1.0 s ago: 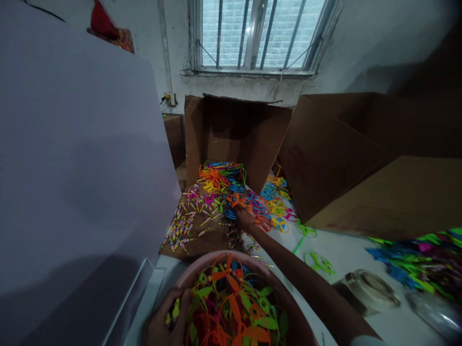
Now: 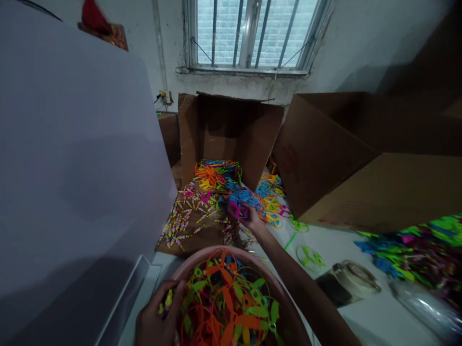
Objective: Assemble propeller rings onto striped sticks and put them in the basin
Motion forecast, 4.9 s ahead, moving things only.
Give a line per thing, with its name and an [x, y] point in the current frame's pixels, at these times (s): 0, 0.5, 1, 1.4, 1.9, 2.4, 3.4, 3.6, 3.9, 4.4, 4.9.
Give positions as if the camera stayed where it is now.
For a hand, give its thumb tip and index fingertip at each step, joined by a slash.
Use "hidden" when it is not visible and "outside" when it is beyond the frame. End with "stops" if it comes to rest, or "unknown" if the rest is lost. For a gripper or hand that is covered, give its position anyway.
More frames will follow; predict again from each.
magenta propeller ring: [238, 209] [235, 207] [238, 207] [238, 211] [239, 211] [249, 257] [240, 296] [252, 296] [266, 326] outside outside
blue propeller ring: hidden hidden hidden hidden hidden [227, 244] [224, 263] [227, 278] [226, 305] [233, 330] outside
blue propeller ring: hidden hidden hidden hidden hidden hidden hidden hidden [249, 322] [251, 344] outside
bunch of striped sticks: [167, 301] [169, 298] [167, 297] [169, 296] [168, 297] [177, 270] [180, 284] [180, 288] [183, 285] [186, 289] [183, 293]
left hand: [185, 284]/[183, 289] [186, 285]/[183, 290] [185, 285]/[180, 287] [185, 284]/[183, 288] [185, 283]/[183, 288] [197, 259]/[197, 260] unknown
right hand: [240, 198]/[236, 198] [237, 200]/[233, 200] [241, 199]/[236, 200] [239, 201]/[234, 202] [239, 202]/[236, 202] [238, 233]/[243, 237] [236, 253]/[238, 244] [238, 255]/[238, 251] [229, 283]/[226, 263] [229, 305]/[229, 286] [224, 324]/[221, 308]

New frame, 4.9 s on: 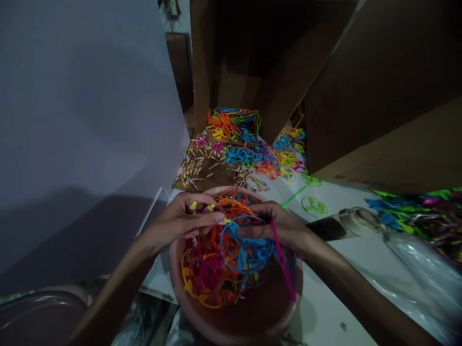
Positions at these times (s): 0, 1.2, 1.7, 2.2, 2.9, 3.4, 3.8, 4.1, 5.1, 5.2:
magenta propeller ring: [283, 259] [263, 258] [268, 270] [271, 237] [278, 241] [289, 250] [286, 253] [287, 253] [266, 237] [275, 238]
blue propeller ring: [243, 244] [231, 234] [232, 239] [228, 227] [211, 238] [198, 247] stops
blue propeller ring: [258, 253] [249, 248] [249, 254] [253, 230] [245, 209] [248, 222] [248, 229] [248, 232] [243, 224] [244, 221]
bunch of striped sticks: [202, 207] [205, 190] [209, 195] [186, 191] [213, 212] [202, 200] [204, 198] [202, 198] [190, 200] [191, 206]
left hand: [227, 215]/[220, 222] [228, 188]/[218, 202] [232, 193]/[231, 204] [207, 184]/[203, 202] [227, 200]/[229, 208] [224, 196]/[221, 197] [230, 201]/[225, 202] [230, 202]/[223, 205] [221, 207]/[214, 211] [218, 209]/[211, 213]
right hand: [237, 230]/[234, 221] [228, 224]/[231, 218] [223, 222]/[229, 229] [251, 186]/[257, 207] [246, 196]/[245, 191] [243, 210]/[242, 207] [237, 216]/[241, 218] [238, 217]/[242, 222] [244, 197]/[243, 210] [254, 187]/[251, 204]

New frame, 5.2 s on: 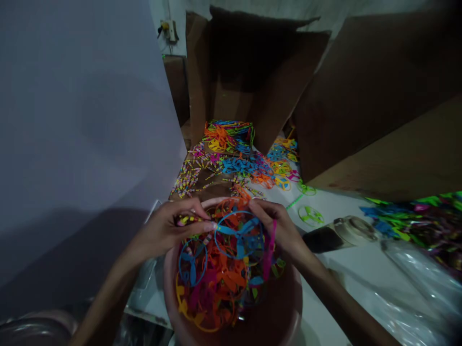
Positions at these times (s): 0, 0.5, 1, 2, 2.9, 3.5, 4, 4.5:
magenta propeller ring: [269, 251] [278, 246] [263, 255] [253, 248] [251, 253] [320, 258] [306, 255] [280, 252]
blue propeller ring: [238, 235] [203, 272] [203, 272] [203, 272] [203, 272] hidden hidden hidden
orange propeller ring: [242, 197] [243, 213] [240, 219] [243, 218] [244, 225] [222, 273] hidden hidden
orange propeller ring: hidden hidden hidden hidden hidden [255, 198] [240, 213] [246, 228]
bunch of striped sticks: [186, 220] [205, 221] [199, 217] [193, 216] [200, 222] [207, 214] [205, 216] [207, 209]
left hand: [212, 222]/[205, 226] [227, 213]/[225, 220] [225, 205]/[223, 218] [219, 209]/[209, 218] [225, 219]/[216, 225] [225, 213]/[223, 197] [227, 210]/[226, 215] [215, 208]/[216, 203]
right hand: [247, 199]/[245, 217] [253, 194]/[261, 215] [236, 212]/[236, 208] [235, 222]/[234, 215] [237, 233]/[235, 227] [265, 200]/[268, 223] [265, 197]/[258, 202] [239, 215]/[243, 219]

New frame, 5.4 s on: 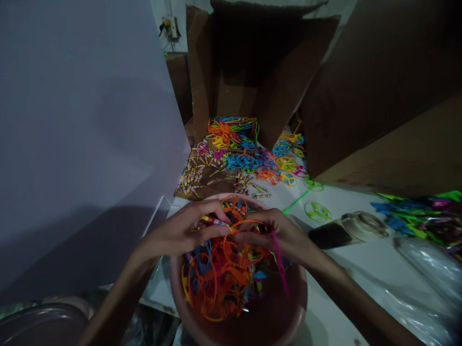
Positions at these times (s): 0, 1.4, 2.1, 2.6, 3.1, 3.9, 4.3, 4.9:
magenta propeller ring: [280, 261] [272, 230] [260, 189] [256, 186] [242, 194] [256, 222] [255, 229] [241, 231]
orange propeller ring: [248, 243] [215, 226] [215, 226] [215, 226] [215, 226] hidden hidden hidden
handful of striped sticks: hidden [194, 175] hidden hidden hidden [203, 196] [202, 202] [204, 205]
left hand: [232, 230]/[230, 230] [203, 178]/[197, 172] unknown
right hand: [233, 236]/[237, 242] [254, 200]/[252, 202] [264, 182]/[258, 182] [263, 178]/[260, 180] [244, 187]/[243, 187] [247, 215]/[251, 222] [243, 222]/[251, 233] [262, 194]/[255, 194]

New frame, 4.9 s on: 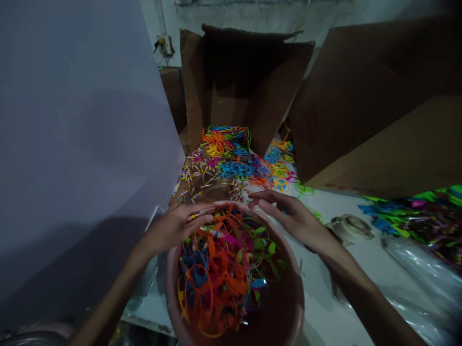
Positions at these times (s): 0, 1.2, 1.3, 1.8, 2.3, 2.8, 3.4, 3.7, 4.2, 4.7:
blue propeller ring: hidden [247, 227] [247, 227] [252, 231] [272, 266] [293, 319] [306, 345] [294, 333] [295, 313] [288, 303]
handful of striped sticks: [200, 214] [207, 229] [207, 229] [209, 235] [231, 252] [239, 306] [222, 317] [218, 303] [225, 290] [221, 275]
left hand: [213, 215]/[220, 207] [222, 198]/[226, 210] [222, 197]/[226, 209] [228, 206]/[226, 208] [250, 229]/[244, 245] [276, 279]/[249, 262] [269, 315]/[259, 306] [259, 310]/[250, 310] [258, 299]/[249, 296] [255, 292]/[247, 290]
right hand: [255, 202]/[249, 202] [244, 214]/[241, 211] [244, 214]/[241, 210] [247, 221]/[243, 213] [261, 257]/[264, 258] [287, 309]/[279, 288] [288, 331]/[278, 311] [275, 336]/[270, 327] [278, 301]/[275, 303] [271, 295]/[269, 297]

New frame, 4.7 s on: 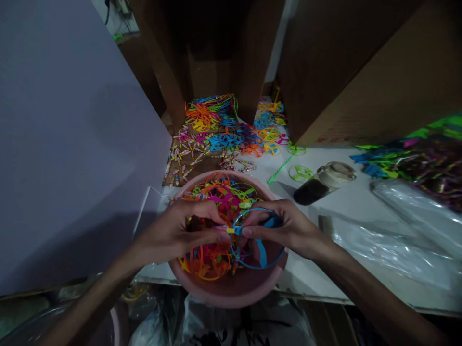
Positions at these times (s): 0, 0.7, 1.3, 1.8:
blue propeller ring: [258, 237] [256, 252] [252, 251] [251, 262]
handful of striped sticks: [199, 227] [198, 232] [197, 237] hidden
left hand: [229, 235]/[223, 235] [223, 240]/[218, 245] [221, 245]/[213, 245] [216, 256]/[206, 266]
right hand: [240, 233]/[243, 237] [233, 243]/[240, 248] [232, 249]/[235, 251] [225, 262]/[232, 266]

